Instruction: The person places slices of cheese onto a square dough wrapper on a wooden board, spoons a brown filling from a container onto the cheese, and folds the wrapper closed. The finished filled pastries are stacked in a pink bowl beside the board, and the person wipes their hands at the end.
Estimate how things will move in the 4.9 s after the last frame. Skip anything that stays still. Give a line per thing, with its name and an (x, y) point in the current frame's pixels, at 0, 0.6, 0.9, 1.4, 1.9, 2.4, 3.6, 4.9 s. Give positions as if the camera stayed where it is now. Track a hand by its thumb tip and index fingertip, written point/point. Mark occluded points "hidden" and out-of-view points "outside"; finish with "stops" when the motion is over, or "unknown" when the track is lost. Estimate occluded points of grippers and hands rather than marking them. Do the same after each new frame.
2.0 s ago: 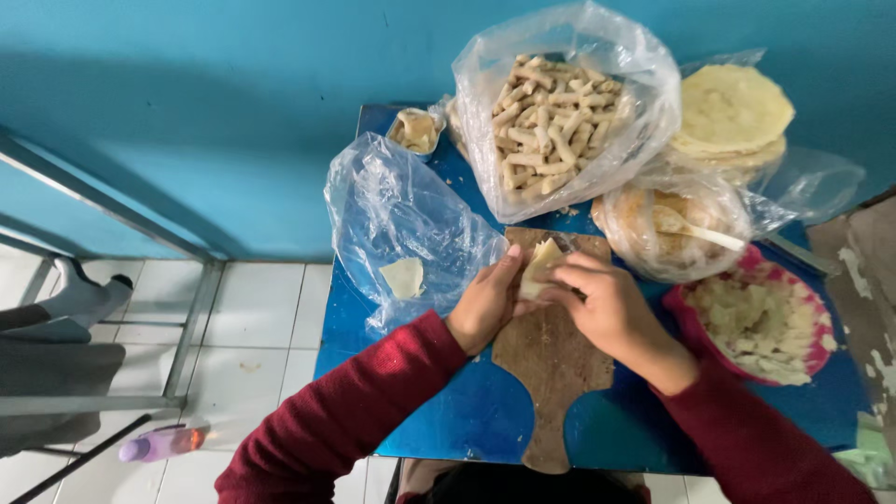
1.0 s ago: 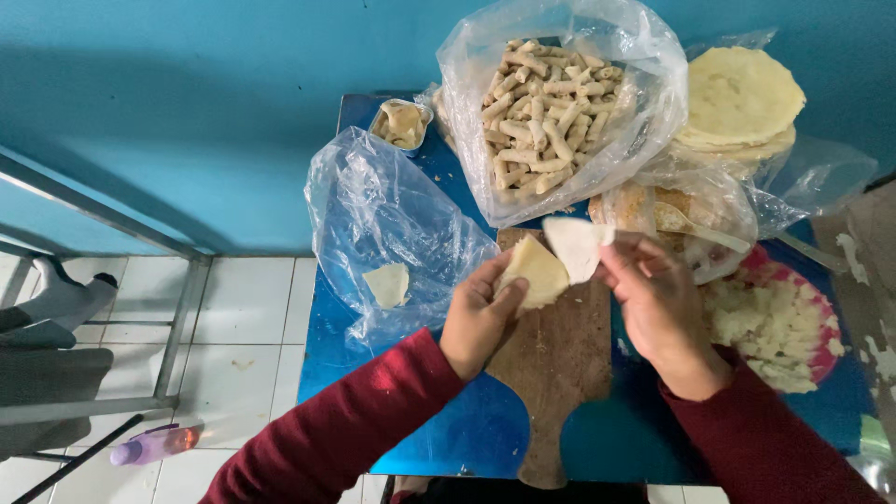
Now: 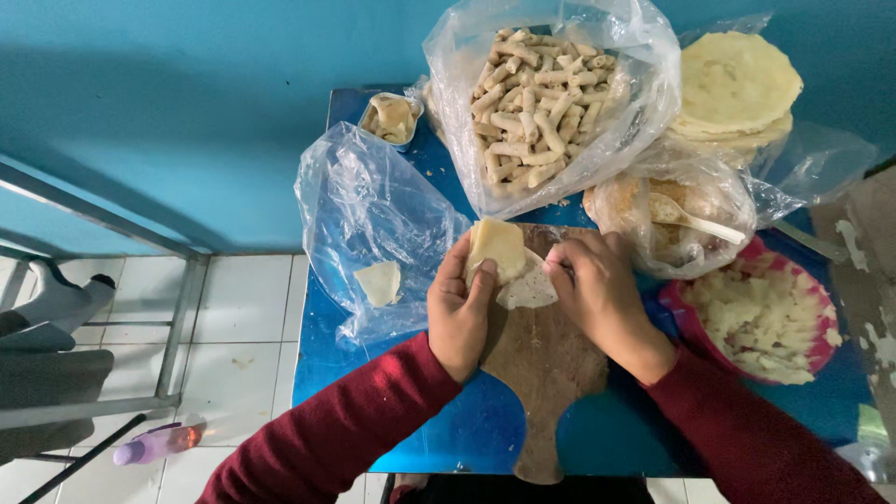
stack of pale yellow wrapper pieces: (497, 249) (501, 253) (513, 256) (500, 255) (492, 249) (532, 275) (498, 256) (492, 254)
thin translucent wrapper piece: (529, 284) (537, 243) stops
thin pale wrapper piece: hidden hidden hidden (598, 217) (534, 268) hidden (539, 257) (539, 257)
left hand: (489, 266)/(483, 231) (493, 266)/(488, 230) (512, 273)/(508, 237) (490, 263)/(490, 232) (480, 262)/(476, 227) (502, 298)/(518, 257) (494, 279)/(475, 231) (490, 274)/(466, 226)
right hand: (549, 265)/(553, 262) (562, 257)/(567, 256) (535, 289)/(544, 265) (595, 243)/(603, 245) (537, 294)/(536, 283) (537, 306)/(538, 286) (524, 316)/(536, 298) (542, 321)/(544, 312)

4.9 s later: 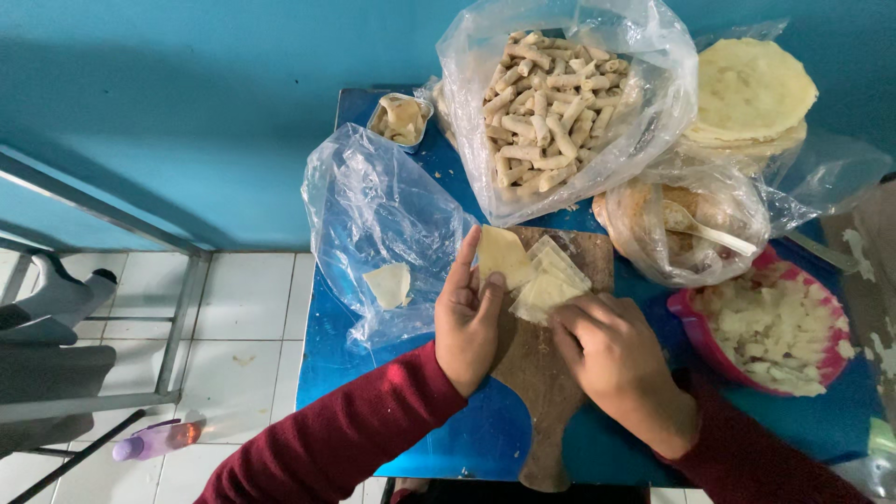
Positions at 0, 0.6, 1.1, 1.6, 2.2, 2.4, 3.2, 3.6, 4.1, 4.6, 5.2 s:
stack of pale yellow wrapper pieces: (503, 258) (547, 284) (541, 279) (504, 261) (547, 291) (556, 297) (558, 325) (555, 331) (556, 335) (552, 332) (565, 350)
left hand: (500, 278)/(476, 229) (525, 322)/(531, 251) (531, 314)/(519, 248) (493, 279)/(481, 231) (536, 310)/(534, 252) (548, 325)/(546, 261) (549, 331)/(542, 302) (546, 344)/(535, 295) (545, 338)/(534, 294) (538, 324)/(539, 293) (545, 335)/(544, 331)
right hand: (554, 329)/(556, 319) (553, 318)/(559, 301) (561, 308)/(559, 295) (568, 321)/(576, 316) (574, 320)/(590, 280) (574, 307)/(581, 276) (573, 326)/(569, 323) (561, 331)/(582, 303) (561, 331)/(560, 311) (564, 331)/(570, 306) (573, 344)/(578, 330)

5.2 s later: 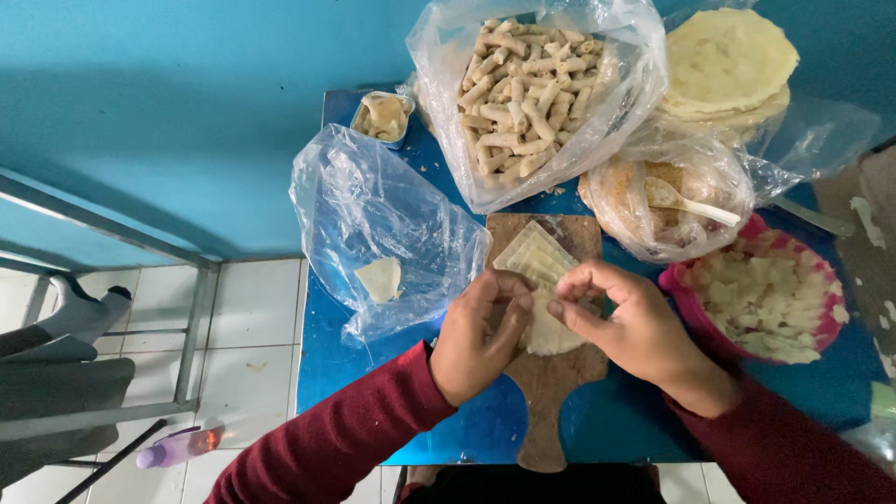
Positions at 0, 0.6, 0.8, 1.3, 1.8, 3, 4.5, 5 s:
stack of pale yellow wrapper pieces: (546, 316) (557, 334) (558, 335) (554, 340) (583, 348) stops
small pale wrapper wedge: (379, 279) (379, 279) (379, 279) (379, 279) (390, 280) (560, 288) (524, 295) (495, 289)
left hand: (526, 302)/(525, 299) (547, 337)/(531, 301) (553, 336)/(541, 305) (534, 336)/(530, 312) (396, 287)/(388, 278) (568, 313)/(564, 287) (538, 306)/(536, 279) (454, 271)/(454, 243)
right hand: (555, 311)/(559, 298) (563, 321)/(572, 312) (562, 316)/(575, 307) (562, 327)/(559, 307) (580, 310)/(585, 280) (573, 308)/(575, 297) (582, 348)/(583, 341) (594, 339)/(588, 321)

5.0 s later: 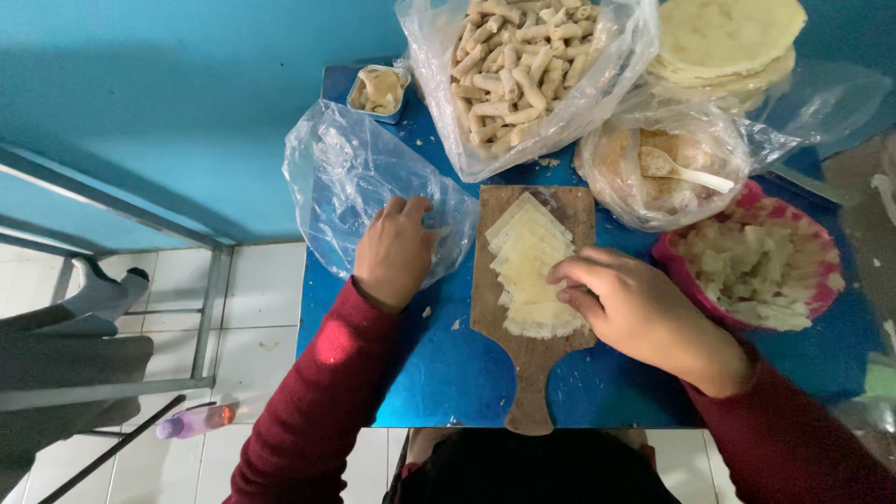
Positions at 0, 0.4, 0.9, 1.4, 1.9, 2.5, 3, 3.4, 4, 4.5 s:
small pale wrapper wedge: (471, 252) (451, 249) (430, 245) stops
left hand: (429, 233)/(428, 205) (474, 227)/(469, 203) (566, 387)/(559, 258) (550, 390)/(544, 257) (549, 392)/(550, 260) (546, 392)/(554, 257) (548, 391)/(557, 256) (547, 393)/(556, 257) (524, 303)/(512, 248) (525, 300)/(512, 243)
right hand: (561, 296)/(555, 278) (742, 320)/(758, 274) (699, 324)/(738, 297) (708, 324)/(752, 272) (699, 325)/(739, 288) (704, 319)/(750, 285) (727, 323)/(776, 276) (719, 318)/(754, 270) (597, 316)/(568, 290) (585, 307)/(573, 270)

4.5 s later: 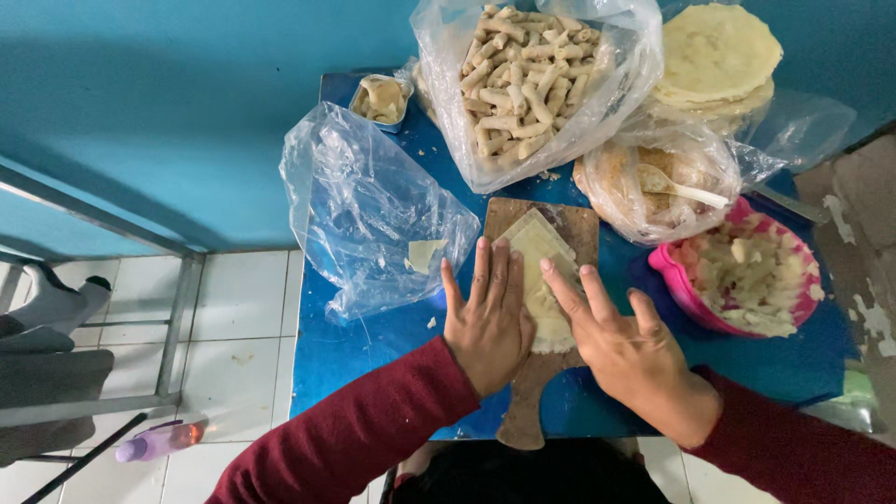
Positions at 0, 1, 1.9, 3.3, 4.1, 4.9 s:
right hand: (586, 320)/(574, 282) (612, 316)/(552, 298) (575, 259)/(519, 235) (575, 251)/(529, 228) (564, 234)/(542, 188) (633, 335)/(570, 306)

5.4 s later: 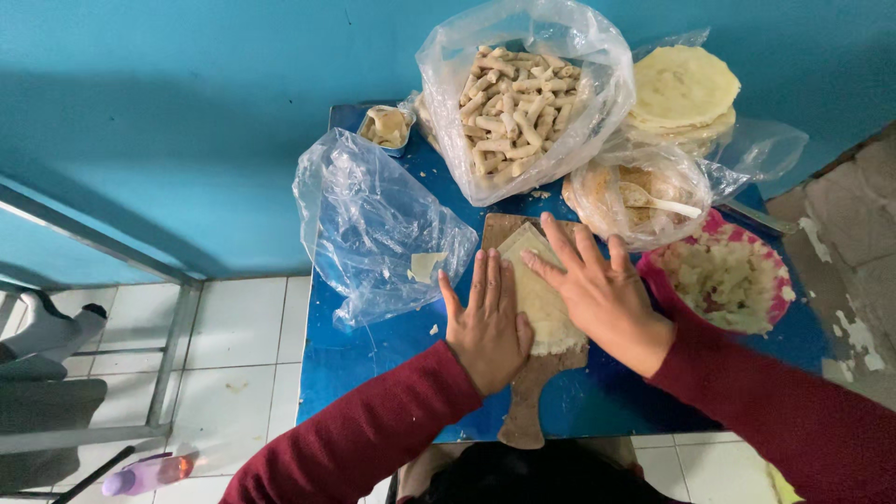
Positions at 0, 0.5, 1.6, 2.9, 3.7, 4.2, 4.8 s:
white plastic spoon: (655, 203) (655, 203) (655, 203) (655, 203) (655, 203) (664, 201) (664, 187)
left hand: (521, 315)/(502, 261) (523, 321)/(502, 265) (521, 329)/(503, 273) (524, 324)/(506, 269) (524, 327)/(509, 273) (541, 340)/(535, 312) (553, 340)/(532, 330)
right hand: (569, 278)/(527, 247) (580, 340)/(541, 306) (599, 366)/(555, 334) (604, 337)/(584, 306) (638, 380)/(588, 368) (700, 215)/(721, 197) (714, 179)/(700, 176)

